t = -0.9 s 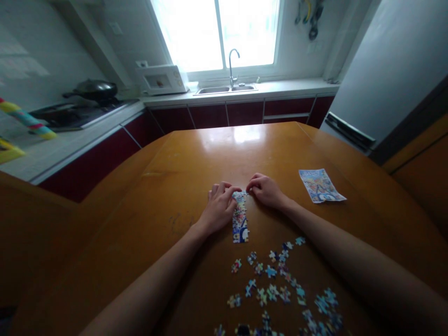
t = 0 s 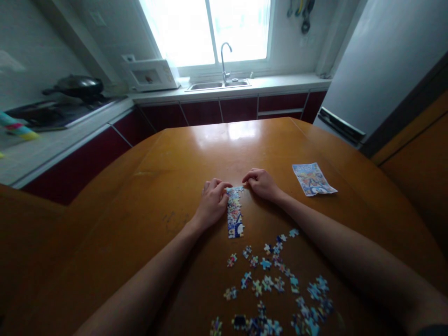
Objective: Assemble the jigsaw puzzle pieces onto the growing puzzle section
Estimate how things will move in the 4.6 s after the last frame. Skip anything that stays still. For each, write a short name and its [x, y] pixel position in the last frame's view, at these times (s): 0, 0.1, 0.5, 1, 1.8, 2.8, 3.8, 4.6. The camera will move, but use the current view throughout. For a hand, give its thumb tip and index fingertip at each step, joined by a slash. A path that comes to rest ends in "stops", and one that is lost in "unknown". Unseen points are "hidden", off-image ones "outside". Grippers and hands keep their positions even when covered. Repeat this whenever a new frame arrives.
light blue puzzle piece: [322, 283] [322, 283] [322, 283] [322, 283] hidden [324, 286] [316, 246] [314, 250]
teal puzzle piece: [314, 290] [314, 290] [314, 290] [314, 290] [313, 290] [301, 263] stops
right hand: [250, 180]/[243, 183] [251, 179]/[243, 182] [261, 172]/[253, 170] [289, 217]/[283, 218] [321, 284]/[318, 297] [331, 283]/[335, 294] [318, 246]/[315, 245] [317, 255]/[323, 257]

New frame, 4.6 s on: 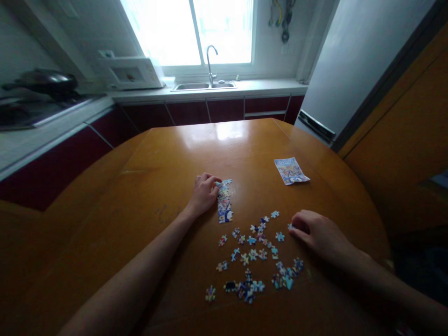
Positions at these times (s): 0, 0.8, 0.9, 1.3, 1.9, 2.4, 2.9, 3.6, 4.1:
pale blue and white puzzle piece: [259, 287] [259, 287] [259, 287] [260, 286] [264, 244] [242, 178] [229, 183] stops
right hand: [292, 230]/[297, 231] [293, 193]/[290, 191] [294, 193]/[291, 193] [264, 288]/[266, 293] [271, 251]/[256, 243] [242, 175]/[241, 173] [229, 184]/[230, 183] [230, 187]/[231, 185] [235, 176]/[231, 178]

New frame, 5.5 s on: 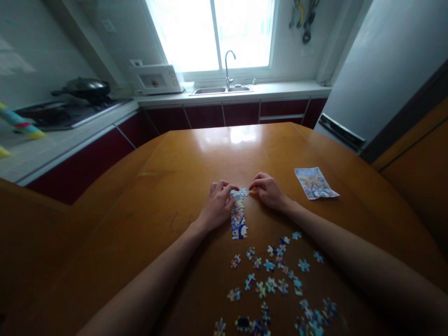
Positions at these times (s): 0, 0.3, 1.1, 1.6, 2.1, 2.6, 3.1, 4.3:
right hand: [257, 187]/[250, 192] [256, 188]/[249, 193] [259, 186]/[251, 192] [259, 187]/[252, 191] [258, 187]/[252, 192] [253, 190]/[247, 195] [259, 183]/[252, 185] [313, 263]/[300, 265]

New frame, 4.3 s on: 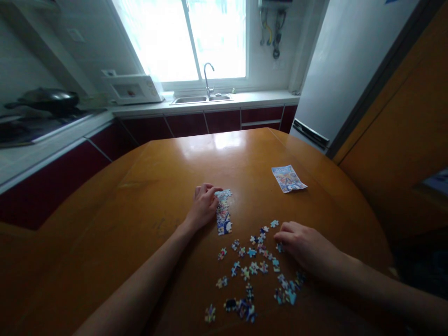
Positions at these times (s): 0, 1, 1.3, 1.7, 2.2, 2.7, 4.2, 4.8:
teal puzzle piece: [279, 246] [233, 186] [230, 194] [230, 196] stops
left hand: [216, 197]/[222, 192] [215, 200]/[223, 197] [216, 200]/[223, 198] [216, 200]/[223, 199] [218, 200]/[223, 200] [220, 202]/[228, 200] stops
right hand: [287, 244]/[277, 249] [233, 187]/[231, 184] [233, 194]/[227, 190] [231, 195]/[227, 193] [230, 199]/[229, 199] [230, 198]/[229, 198] [235, 197]/[230, 202] [235, 196]/[229, 201]

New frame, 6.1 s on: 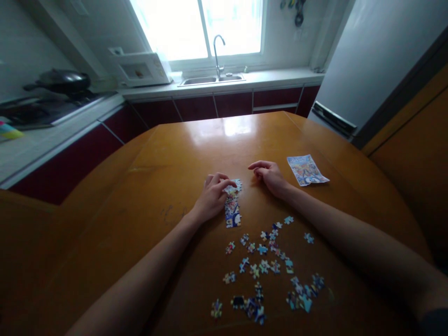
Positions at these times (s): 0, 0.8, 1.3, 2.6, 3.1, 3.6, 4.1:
pink multicolored puzzle piece: [230, 247] [230, 247] [230, 247] [230, 247] [224, 229] [242, 185] [238, 188]
left hand: [223, 192]/[236, 188] [224, 192]/[236, 189] [223, 190]/[235, 185] [224, 189]/[234, 186] [226, 188]/[234, 188] [234, 189]/[232, 184] [236, 189]/[233, 186]
right hand: [256, 172]/[248, 169] [256, 174]/[248, 173] [255, 173]/[247, 173] [234, 240]/[236, 242] [226, 227]/[217, 228] [241, 180]/[244, 179] [240, 183]/[241, 181]

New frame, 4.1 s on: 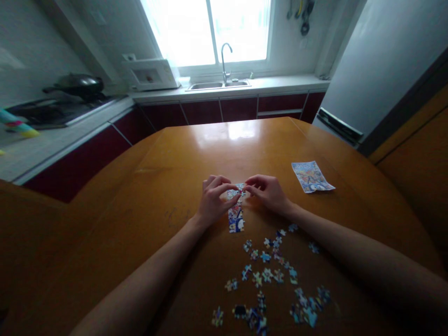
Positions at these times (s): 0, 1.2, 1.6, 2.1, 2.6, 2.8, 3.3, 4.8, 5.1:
left hand: [240, 194]/[237, 190] [233, 196]/[236, 201] [234, 196]/[236, 202] [233, 196]/[239, 199] [233, 196]/[241, 199] [231, 194]/[236, 198] [232, 196]/[240, 199] [235, 196]/[242, 200] [236, 197]/[243, 201]
right hand: [245, 188]/[246, 186] [246, 198]/[243, 202] [247, 199]/[243, 203] [253, 190]/[247, 196] [254, 189]/[246, 194] [254, 189]/[247, 195] [253, 192]/[245, 198] stops

